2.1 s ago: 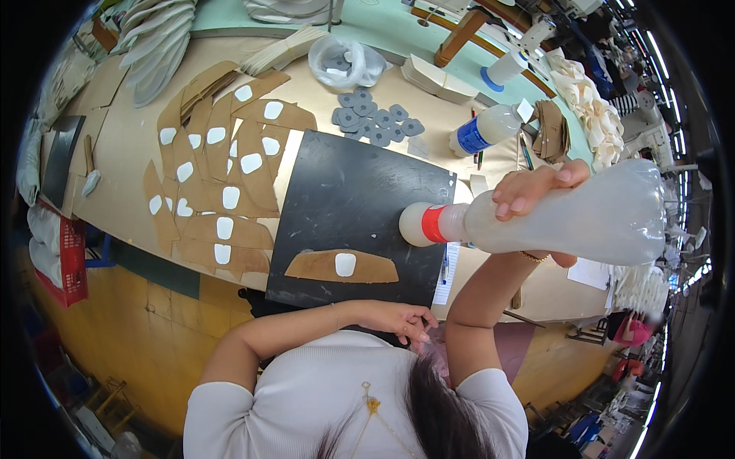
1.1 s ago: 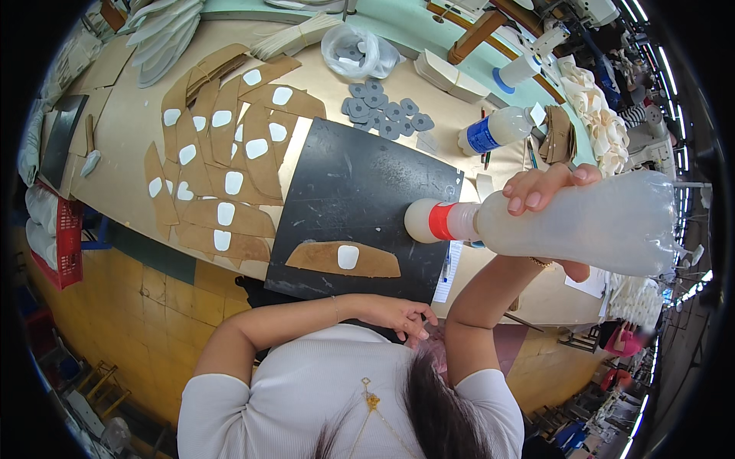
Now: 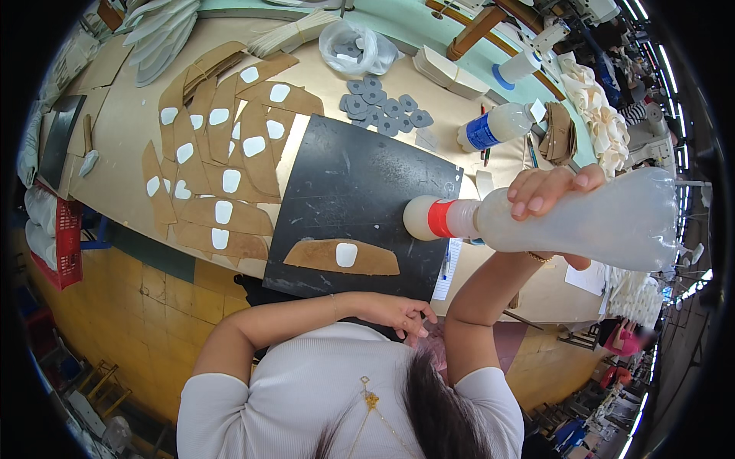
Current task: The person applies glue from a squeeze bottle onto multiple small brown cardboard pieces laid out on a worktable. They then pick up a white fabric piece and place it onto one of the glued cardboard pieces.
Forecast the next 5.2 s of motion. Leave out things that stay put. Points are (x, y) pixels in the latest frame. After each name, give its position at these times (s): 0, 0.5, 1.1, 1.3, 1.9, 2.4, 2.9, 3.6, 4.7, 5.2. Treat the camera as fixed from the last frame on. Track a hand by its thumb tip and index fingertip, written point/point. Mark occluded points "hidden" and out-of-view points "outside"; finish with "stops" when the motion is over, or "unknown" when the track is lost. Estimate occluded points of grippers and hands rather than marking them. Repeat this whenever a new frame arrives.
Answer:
translucent plastic bottle stacked neck-to-neck on a red-label glue bottle: (557, 220) (556, 220) (556, 222) (553, 221) (554, 216) (554, 216) (554, 215) (553, 218) (550, 125) (496, 15)
left hand: (425, 335)/(433, 326) (425, 333)/(433, 326) (426, 334)/(433, 327) (425, 333)/(432, 325) (426, 333)/(431, 324) (427, 332)/(432, 324) (426, 333)/(432, 323) (419, 343)/(427, 327) (457, 178)/(453, 145) (449, 59)/(437, 37)
right hand: (573, 280)/(587, 178) (577, 289)/(592, 167) (577, 277)/(595, 173) (575, 272)/(593, 176) (581, 281)/(591, 164) (583, 294)/(588, 141) (581, 303)/(615, 140) (581, 311)/(629, 156) (570, 295)/(585, 207) (547, 282)/(547, 226)

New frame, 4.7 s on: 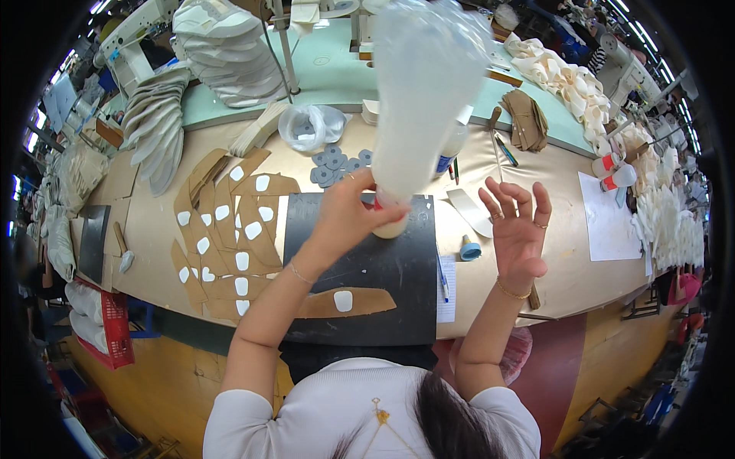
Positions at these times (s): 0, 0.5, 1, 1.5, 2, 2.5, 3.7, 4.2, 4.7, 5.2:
translucent plastic bottle stacked neck-to-neck on a red-label glue bottle: (410, 132) (372, 54) (370, 56) (361, 56) (346, 67) stops
curved white fabric piece: (469, 211) (469, 211) (469, 211) (469, 211) (469, 211) (469, 211) (359, 305) (347, 306) stops
left hand: (402, 208)/(391, 181) (374, 107)/(361, 91) (374, 103)/(360, 88) (374, 104)/(356, 89) (353, 134)/(337, 115) (318, 271)/(312, 271) (330, 313)/(329, 309) (315, 306)/(310, 316) (313, 305)/(308, 317) (311, 306)/(297, 314)
right hand: (544, 274)/(535, 179) (526, 270)/(512, 215) (516, 266)/(498, 216) (502, 272)/(482, 218) (472, 280)/(461, 231) (397, 263)/(400, 242) (402, 296)/(400, 291) (384, 298)/(391, 302) (382, 298)/(389, 303) (384, 301)/(393, 291)

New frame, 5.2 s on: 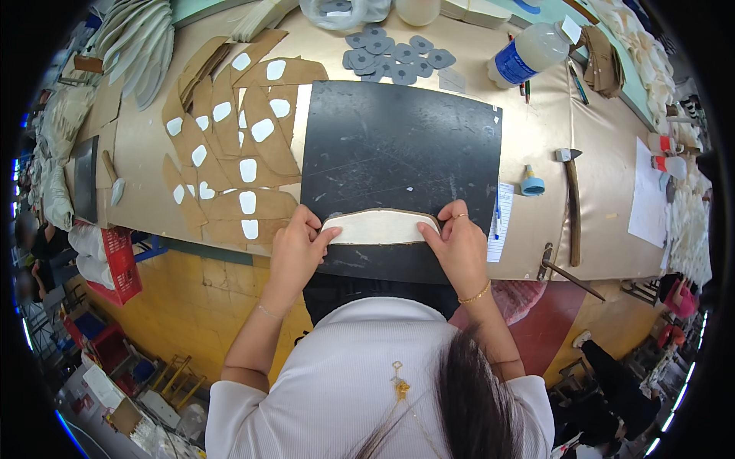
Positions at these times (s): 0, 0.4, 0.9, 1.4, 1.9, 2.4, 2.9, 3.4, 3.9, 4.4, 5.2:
brown cardboard piece with white patch: (380, 211) (380, 211) (380, 211) (387, 217) (399, 211) (384, 200) (380, 107) stops
curved white fabric piece: (380, 227) (389, 226) (380, 229) (387, 228) (406, 221) (385, 201) (380, 105) stops
curved white fabric piece: hidden hidden hidden hidden (368, 241) (573, 231) (482, 247) (475, 225) (500, 217) (450, 249) (399, 212)
brown cardboard piece with white patch: (222, 114) (222, 114) (222, 114) (222, 114) (222, 114) (222, 114) (222, 114) (225, 106) (297, 85) (398, 212) (401, 194)
left hand: (337, 227)/(319, 236) (323, 229)/(305, 237) (326, 234)/(303, 229) (343, 244)/(337, 225) (350, 245)/(357, 244) (328, 203)/(336, 205) (251, 124)/(227, 125) (224, 110)/(213, 105) (293, 66)/(289, 32) (379, 227)/(369, 192) (355, 213)/(346, 226)
right hand: (427, 228)/(439, 216) (314, 277)/(303, 224) (423, 269)/(446, 220) (367, 263)/(375, 244) (345, 263)/(381, 252) (598, 272)/(583, 218) (489, 245)/(486, 232) (492, 208)/(498, 180) (516, 206)/(517, 189) (446, 241)/(448, 218) (445, 210)/(452, 212)

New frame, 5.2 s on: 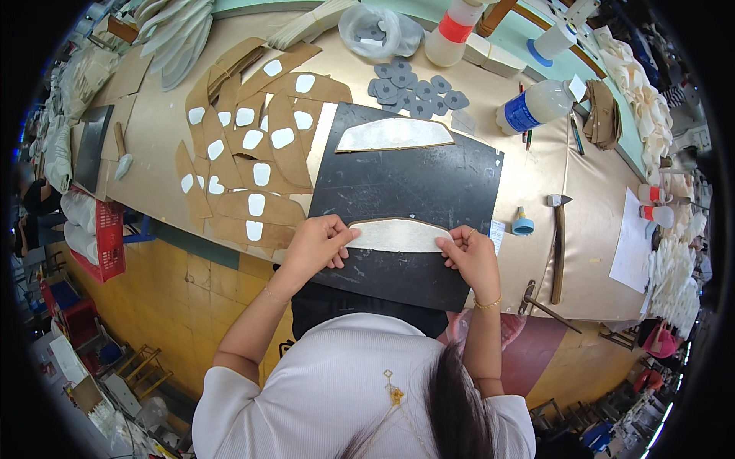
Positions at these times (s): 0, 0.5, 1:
left hand: (358, 231)/(346, 242) (359, 233)/(346, 243) (341, 233)/(322, 244)
right hand: (440, 239)/(446, 242) (439, 238)/(445, 243) (328, 284)/(334, 227)

